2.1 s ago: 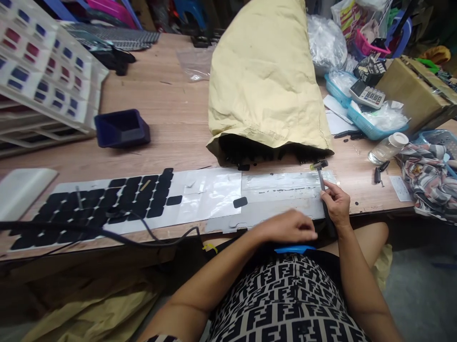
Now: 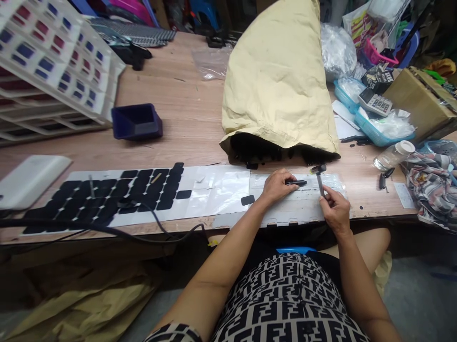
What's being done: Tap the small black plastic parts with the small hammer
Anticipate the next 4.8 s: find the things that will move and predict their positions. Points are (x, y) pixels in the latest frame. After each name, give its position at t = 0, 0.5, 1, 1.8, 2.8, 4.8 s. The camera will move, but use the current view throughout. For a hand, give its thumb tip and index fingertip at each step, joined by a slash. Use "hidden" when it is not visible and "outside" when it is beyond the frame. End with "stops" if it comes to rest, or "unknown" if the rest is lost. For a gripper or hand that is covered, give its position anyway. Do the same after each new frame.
small hammer with black handle: (321, 190) (332, 189) (329, 189) (327, 190) (309, 195) (327, 189)
small black plastic part: (296, 182) (320, 251) hidden hidden hidden hidden
left hand: (297, 186)/(296, 181) (320, 255)/(320, 249) (310, 247)/(309, 241) (291, 159)/(287, 158) (294, 185)/(292, 180) unknown
right hand: (321, 197)/(321, 186) (329, 193)/(328, 184) (328, 195)/(326, 186) (326, 195)/(325, 185) (309, 200)/(306, 187) (327, 193)/(325, 184)

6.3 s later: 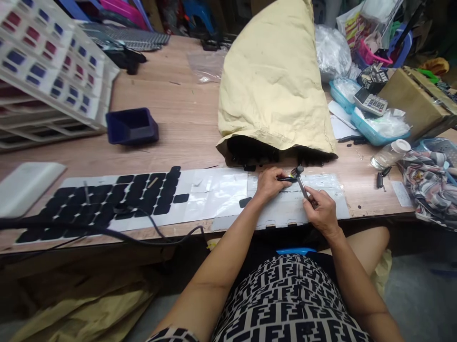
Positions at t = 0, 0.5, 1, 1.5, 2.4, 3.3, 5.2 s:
small hammer with black handle: (305, 193) (308, 191) (321, 187) (320, 188) (321, 188) (304, 196) (323, 190)
left hand: (290, 183)/(287, 180) (290, 183)/(287, 179) (293, 183)/(290, 181) (308, 237)/(306, 235) (303, 161)/(298, 163) (293, 185)/(291, 181) (308, 241)/(308, 232)
right hand: (307, 199)/(303, 187) (308, 197)/(305, 185) (320, 191)/(320, 181) (320, 192)/(318, 182) (320, 192)/(319, 183) (307, 203)/(303, 189) (322, 194)/(321, 185)

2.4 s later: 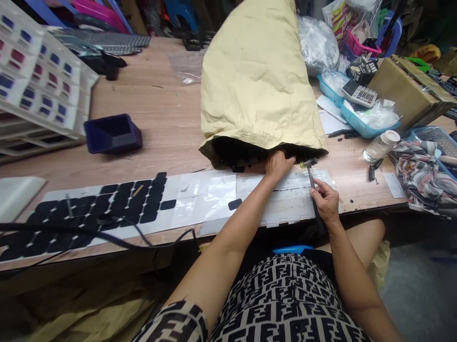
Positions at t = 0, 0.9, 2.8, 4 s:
small hammer with black handle: (313, 184) (295, 193) (315, 186) (315, 185)
left hand: (294, 158)/(289, 160) (285, 183)/(283, 179) (304, 238)/(304, 229) (283, 184)/(283, 180)
right hand: (312, 189)/(310, 179) (298, 200)/(293, 187) (314, 190)/(313, 181) (314, 190)/(314, 179)

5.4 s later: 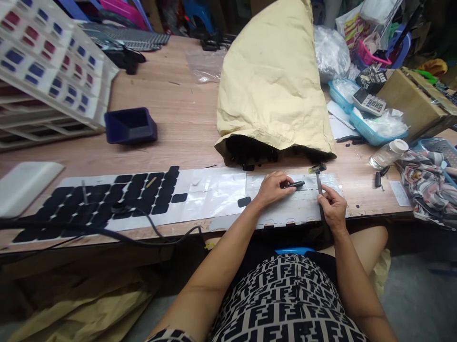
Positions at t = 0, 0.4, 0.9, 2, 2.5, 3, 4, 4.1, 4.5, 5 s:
small hammer with black handle: (320, 190) (320, 192) (319, 192) (321, 191) (321, 190) (318, 191) (315, 198) (318, 195) (326, 190) (325, 192)
small black plastic part: (294, 184) (317, 248) hidden hidden hidden hidden hidden hidden hidden hidden
small black plastic part: hidden hidden hidden hidden (302, 165) (295, 183) (295, 182) (296, 182) (312, 213) hidden
left hand: (295, 188)/(292, 185) (318, 254)/(315, 250) (308, 245)/(306, 236) (295, 156)/(293, 156) (302, 168)/(300, 166) (295, 187)/(294, 183) (296, 185)/(296, 183) (296, 185)/(296, 183) (310, 219)/(309, 215) (302, 234)/(301, 228)
right hand: (319, 195)/(318, 185) (319, 197)/(318, 187) (318, 198)/(317, 188) (320, 197)/(319, 186) (320, 196)/(319, 185) (318, 198)/(317, 186) (318, 204)/(314, 192) (319, 201)/(317, 189) (325, 194)/(324, 184) (323, 195)/(323, 186)

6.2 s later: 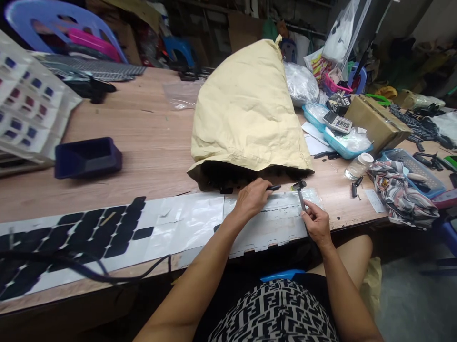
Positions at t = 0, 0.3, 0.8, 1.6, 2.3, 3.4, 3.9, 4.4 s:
small hammer with black handle: (303, 205) (303, 204) (291, 217) (307, 202) (308, 202) (307, 202) (304, 203) (286, 214)
small black plastic part: (272, 188) (276, 204) (274, 203) (276, 203) hidden hidden hidden hidden
small black plastic part: hidden hidden hidden hidden hidden (258, 184) (274, 200) (270, 199)
left hand: (271, 191)/(273, 189) (277, 207)/(278, 202) (277, 206)/(279, 201) (277, 205)/(278, 201) (298, 250)/(297, 245) (262, 187)/(258, 186) (275, 202)/(272, 199) (275, 202)/(273, 199)
right hand: (303, 211)/(302, 201) (303, 211)/(302, 200) (293, 224)/(288, 210) (306, 208)/(305, 197) (307, 206)/(306, 197) (306, 206)/(305, 197) (304, 210)/(303, 199) (289, 221)/(283, 207)

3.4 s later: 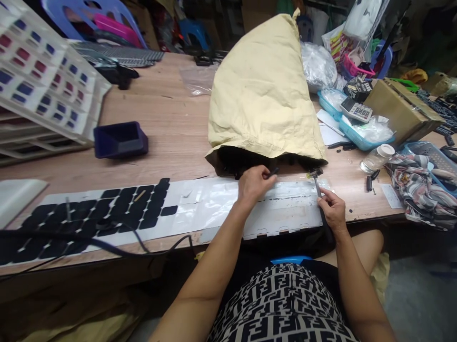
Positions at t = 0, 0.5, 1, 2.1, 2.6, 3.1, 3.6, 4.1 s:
small hammer with black handle: (319, 194) (317, 195) (298, 204) (317, 193) stops
small black plastic part: (271, 173) (286, 189) (282, 189) (302, 209) hidden hidden hidden hidden
small black plastic part: hidden hidden hidden hidden hidden hidden (265, 168) (289, 188)
left hand: (275, 176)/(271, 175) (287, 192)/(284, 188) (287, 191)/(285, 188) (302, 214)/(300, 211) (301, 237)/(303, 237) (301, 217)/(301, 219) (267, 171)/(264, 168) (288, 192)/(287, 189)
right hand: (318, 198)/(317, 189) (316, 201)/(315, 190) (301, 210)/(296, 197) (316, 195)/(314, 187) stops

